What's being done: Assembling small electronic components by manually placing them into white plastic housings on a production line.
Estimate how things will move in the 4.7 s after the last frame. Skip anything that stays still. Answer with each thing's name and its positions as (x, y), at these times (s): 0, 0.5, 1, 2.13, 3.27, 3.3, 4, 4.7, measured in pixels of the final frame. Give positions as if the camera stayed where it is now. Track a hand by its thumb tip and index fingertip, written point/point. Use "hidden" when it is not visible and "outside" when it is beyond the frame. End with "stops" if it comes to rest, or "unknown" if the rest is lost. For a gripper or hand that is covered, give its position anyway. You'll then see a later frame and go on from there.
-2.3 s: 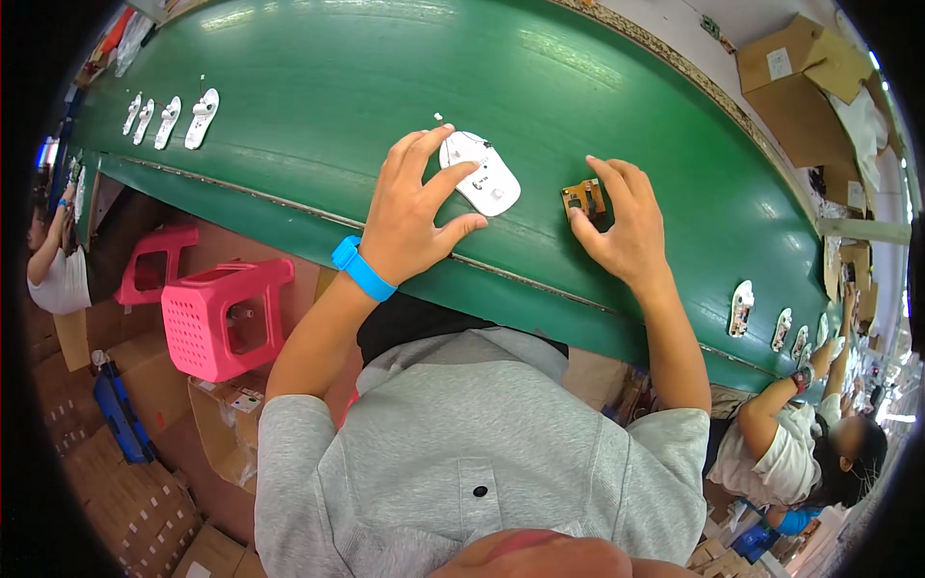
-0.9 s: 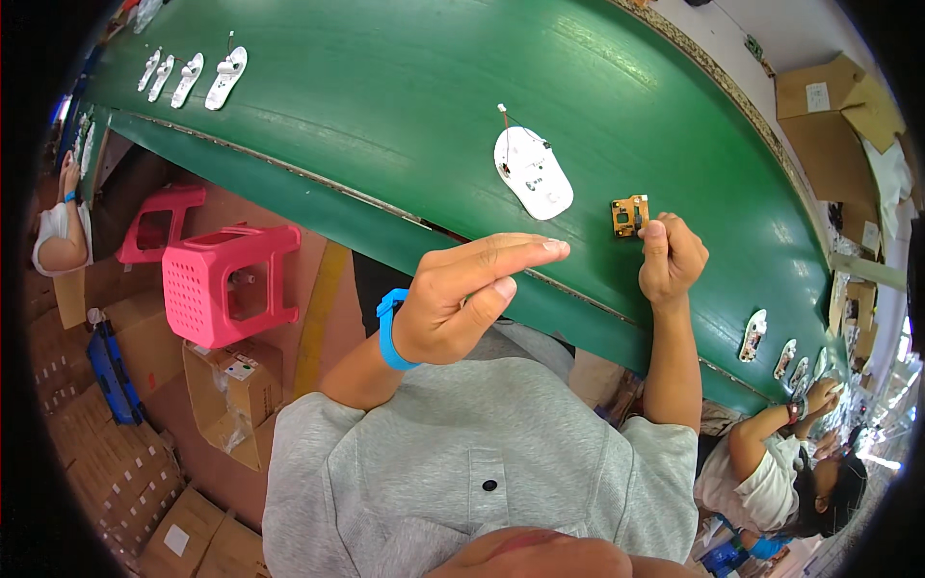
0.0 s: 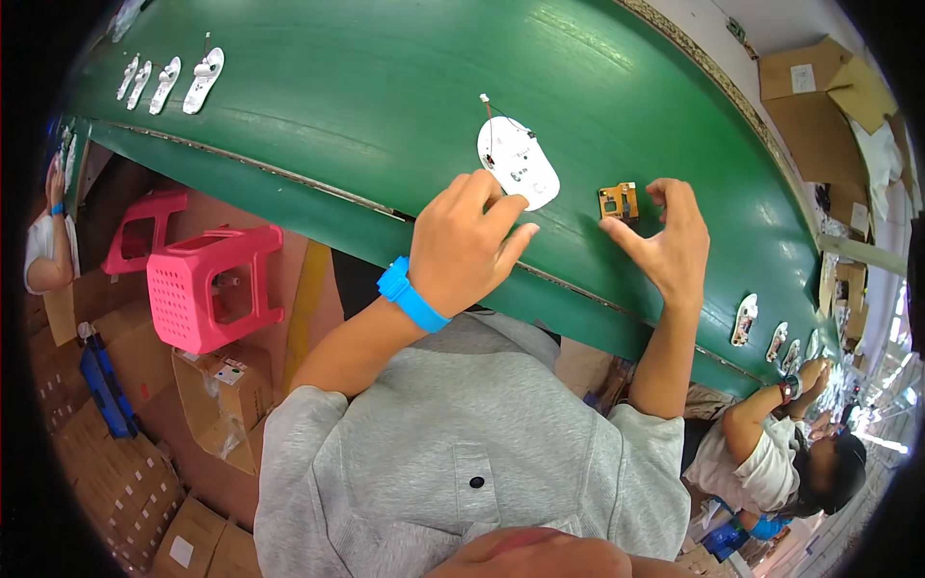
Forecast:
white plastic mouse housing: (519, 163) (504, 163) (509, 173) (521, 174) (524, 180) (524, 182) (529, 184) (531, 191)
small brown circuit board: (619, 204) (605, 198) (590, 192) (522, 195) (521, 200) (522, 202) (526, 203) (527, 210)
left hand: (510, 219)/(520, 207) (482, 213)/(493, 207) (475, 221)/(482, 211) (473, 217)/(479, 210) (483, 238)/(495, 231) (484, 238)/(495, 231) (487, 245)/(502, 236) (494, 262)/(527, 233)
right hand: (628, 208)/(650, 196) (610, 224)/(622, 181) (594, 220)/(603, 177) (537, 223)/(531, 187) (536, 224)/(529, 193) (534, 225)/(526, 193) (548, 240)/(536, 200) (565, 242)/(546, 225)

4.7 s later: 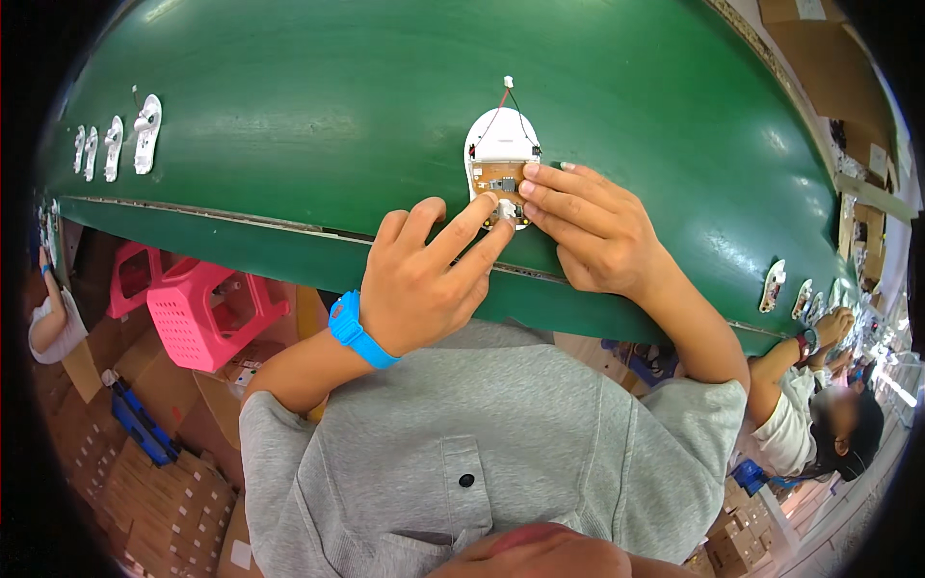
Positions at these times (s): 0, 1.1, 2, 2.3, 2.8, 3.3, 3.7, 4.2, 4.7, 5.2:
white plastic mouse housing: (502, 166) (509, 164) (517, 167) (520, 170) (523, 174) (530, 176) (535, 176) (541, 176) (630, 223) (630, 223)
small brown circuit board: (500, 189) (510, 184) (523, 187) (523, 191) (525, 197) (530, 199) (533, 200) (536, 203) (629, 245) (629, 245)
right hand: (552, 222)/(527, 206) (555, 138)/(544, 124) (538, 146)/(525, 125) (528, 167)/(504, 139) (533, 179)/(482, 142) (536, 180)/(491, 146) (537, 184)/(508, 149) (542, 187)/(514, 152) (446, 341)/(449, 332) (425, 354)/(441, 345)

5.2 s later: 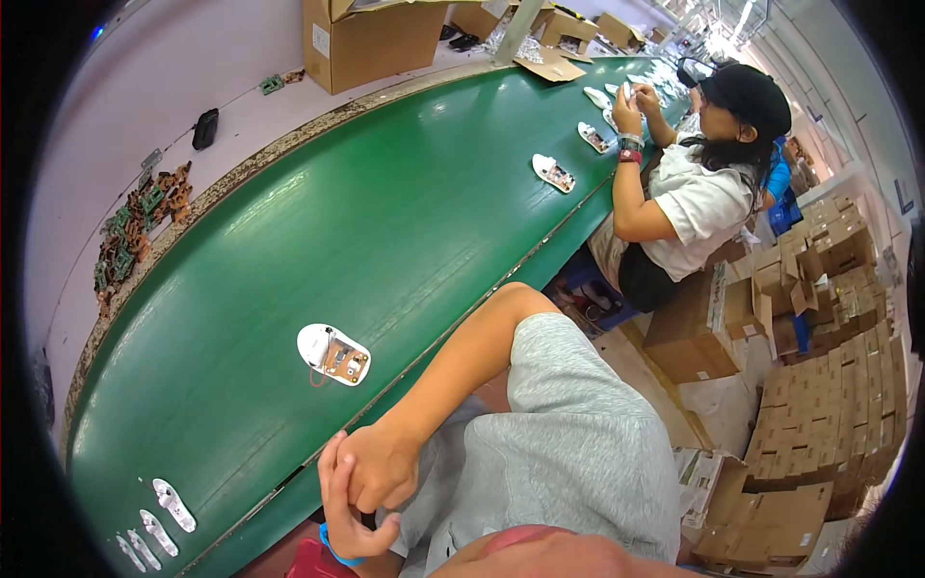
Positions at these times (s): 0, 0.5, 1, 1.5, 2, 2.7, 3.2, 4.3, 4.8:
white plastic mouse housing: (173, 504) (173, 504) (173, 504) (173, 504) (180, 487) (181, 485) (182, 487) (235, 462) (242, 450)
small brown circuit board: hidden hidden hidden hidden hidden hidden (205, 177) (240, 342) (241, 340)
left hand: (394, 499)/(354, 452) (429, 509)/(390, 463) (439, 462)/(412, 434) (231, 490)/(223, 490) (192, 496)/(198, 505) (195, 493)/(199, 505) (197, 486)/(198, 498) (261, 452)/(260, 470) (271, 448)/(267, 463)
right hand: (378, 505)/(382, 493) (437, 524)/(433, 521) (441, 449)/(430, 430) (384, 484)/(369, 483) (379, 486)/(367, 484) (201, 215)/(194, 208) (208, 193)/(205, 180) (262, 344)/(223, 331) (250, 351)/(230, 326)

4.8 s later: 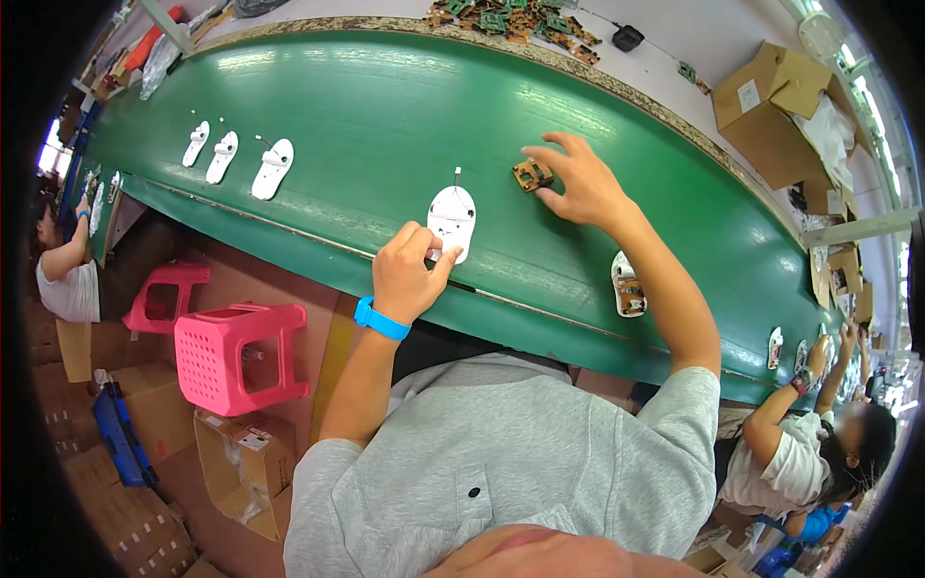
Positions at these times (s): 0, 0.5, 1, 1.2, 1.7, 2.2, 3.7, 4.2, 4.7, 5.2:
white plastic mouse housing: (451, 224) (454, 225) (457, 228) (457, 228) (457, 228) (470, 231) (481, 237) (489, 238) stops
small brown circuit board: (532, 175) (510, 201) (461, 241) (463, 241) (466, 236) (503, 231) (485, 252) (490, 254) (492, 254) (494, 261)
left hand: (451, 250)/(435, 253) (441, 258)/(439, 249) (419, 262)/(427, 257) (419, 262)/(428, 259) (426, 259)/(434, 251) (457, 243)/(460, 234) (460, 284)/(472, 269) (470, 287)/(480, 272) (472, 297)/(491, 274) (478, 305)/(495, 281)
right hand: (529, 188)/(536, 158) (522, 218)/(512, 187) (474, 259)/(462, 227) (473, 259)/(463, 230) (483, 254)/(468, 222) (515, 254)/(511, 221) (497, 273)/(489, 252) (504, 273)/(491, 253) (532, 279)/(508, 262) (533, 289)/(510, 272)

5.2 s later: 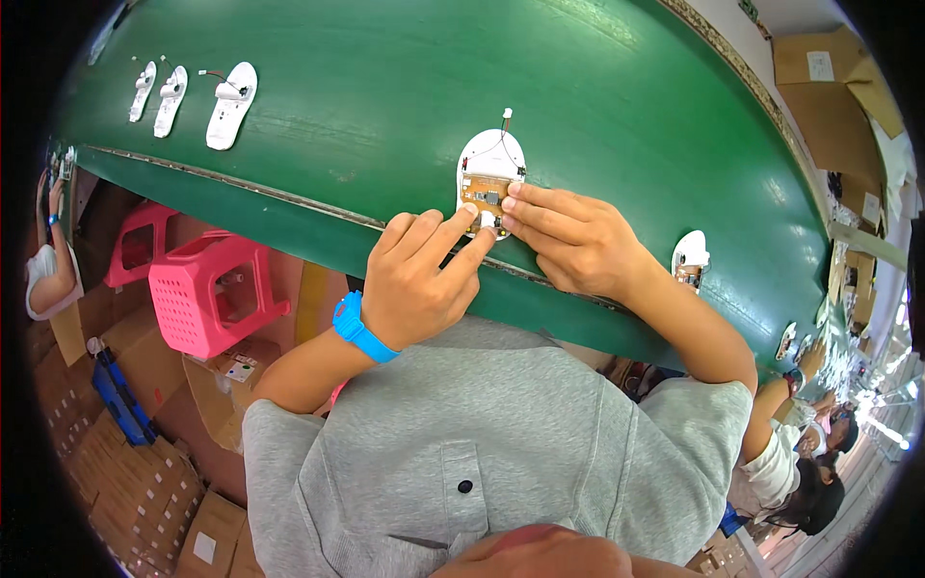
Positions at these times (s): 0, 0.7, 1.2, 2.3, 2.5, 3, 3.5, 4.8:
white plastic mouse housing: (490, 182) (528, 164) (546, 165) (540, 182) (540, 185) (540, 195) (549, 195) (577, 178)
small brown circuit board: (487, 202) (539, 175) (553, 172) (544, 193) (544, 194) (546, 202) (552, 205) (582, 192)
left hand: (463, 258)/(487, 231) (530, 227)/(524, 222) (550, 231)/(546, 226) (531, 245)/(533, 233) (528, 248)/(531, 233) (531, 251)/(537, 233) (534, 251)/(543, 234) (559, 227)/(559, 215)
right hand: (536, 242)/(508, 220) (602, 214)/(560, 195) (613, 209)/(574, 193) (593, 228)/(564, 209) (588, 232)/(561, 217) (597, 148)/(588, 113) (580, 162)/(565, 128) (591, 133)/(581, 119)

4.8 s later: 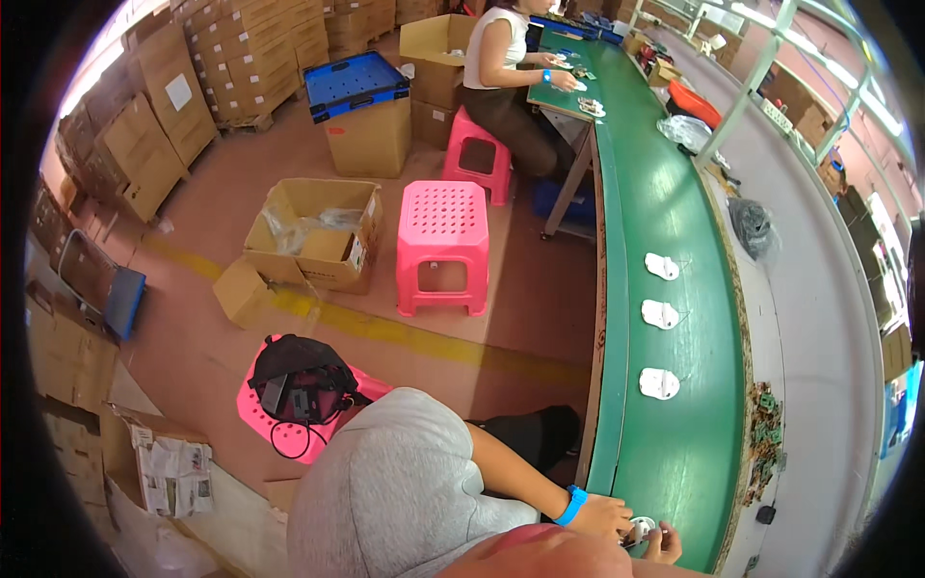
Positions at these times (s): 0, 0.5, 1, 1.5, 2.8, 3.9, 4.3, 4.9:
white plastic mouse housing: (636, 532) (633, 535) (632, 536) (632, 541) (631, 544) (625, 547) (627, 548) (625, 557)
small brown circuit board: (630, 538) (626, 540) (622, 539) (621, 544) (622, 549) (617, 551) (616, 551) (615, 561)
left hand: (603, 537)/(611, 533) (599, 542)/(607, 541) (595, 543)/(609, 548) (592, 544)/(607, 550) (635, 533)/(627, 559) (620, 549)/(617, 545) (607, 532)/(607, 544) (595, 546)/(601, 548)
right hand: (657, 527)/(660, 519) (662, 543)/(659, 536) (656, 547)/(657, 533) (645, 547)/(650, 540) (644, 543)/(653, 532) (631, 546)/(639, 536) (629, 547)/(636, 538) outside/(629, 567)

